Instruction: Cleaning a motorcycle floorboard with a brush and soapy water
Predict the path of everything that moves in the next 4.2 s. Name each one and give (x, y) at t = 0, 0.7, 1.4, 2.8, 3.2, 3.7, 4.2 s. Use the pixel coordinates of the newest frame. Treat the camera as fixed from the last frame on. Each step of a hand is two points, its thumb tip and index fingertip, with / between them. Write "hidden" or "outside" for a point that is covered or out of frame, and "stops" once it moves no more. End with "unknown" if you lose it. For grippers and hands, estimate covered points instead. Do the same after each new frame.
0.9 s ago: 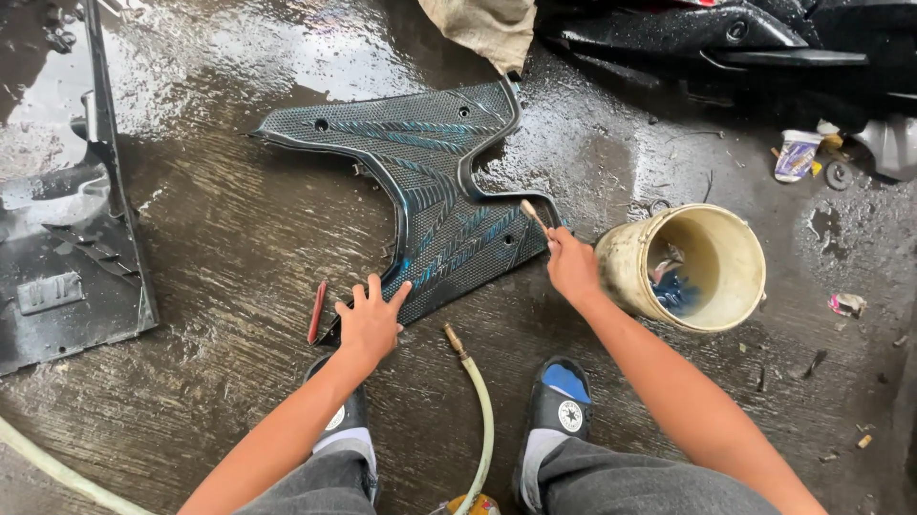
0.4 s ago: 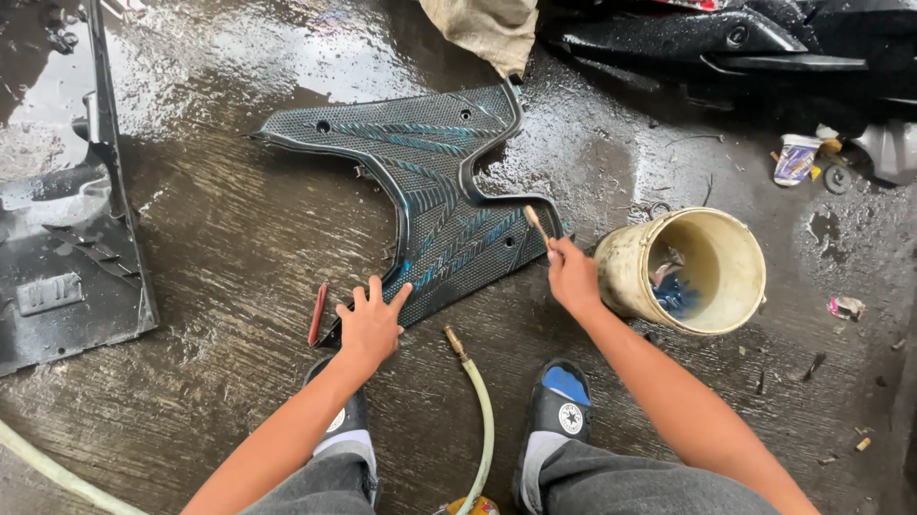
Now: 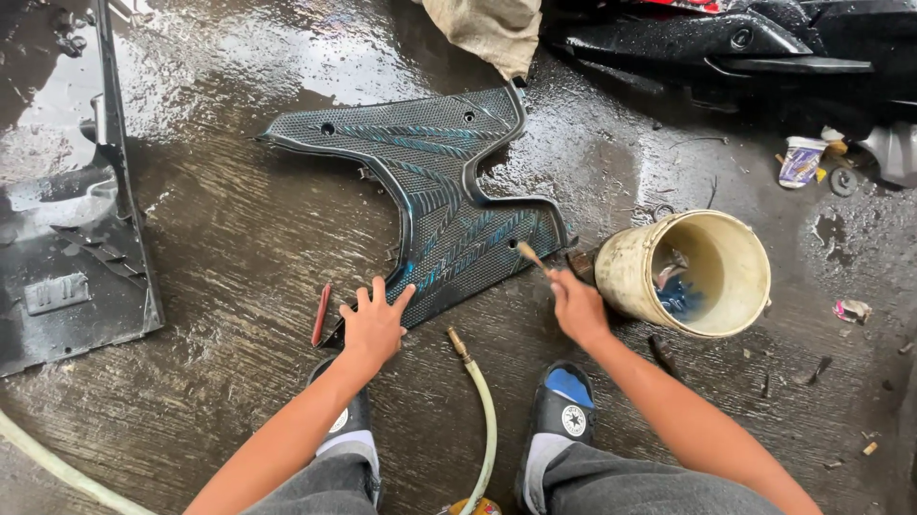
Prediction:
small tan scrubbing toothbrush: (539, 262) (557, 252) (558, 249) (520, 221) (517, 219) (520, 221) (537, 201)
right hand: (556, 287)/(550, 279) (563, 287)/(563, 277) (564, 277)/(561, 285) (540, 237)/(543, 237) (537, 234)/(540, 235) (537, 237)/(541, 237) (562, 194)/(563, 198)

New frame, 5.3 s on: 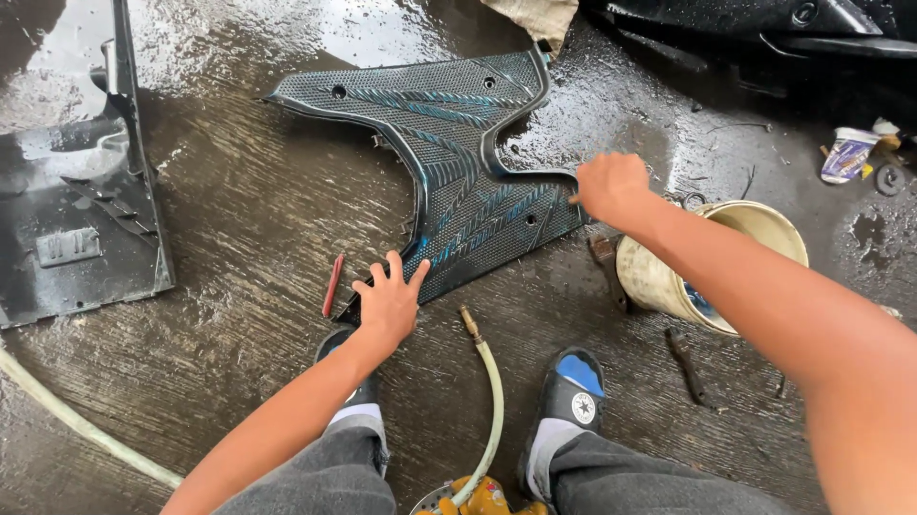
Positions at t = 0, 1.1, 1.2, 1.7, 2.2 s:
small tan scrubbing toothbrush: (576, 197) (571, 198) (549, 197) (533, 194) (583, 201)
right hand: (597, 191)/(599, 196) (582, 220)/(589, 223) (561, 216)/(569, 219) (550, 207)/(558, 212) (594, 221)/(605, 231)

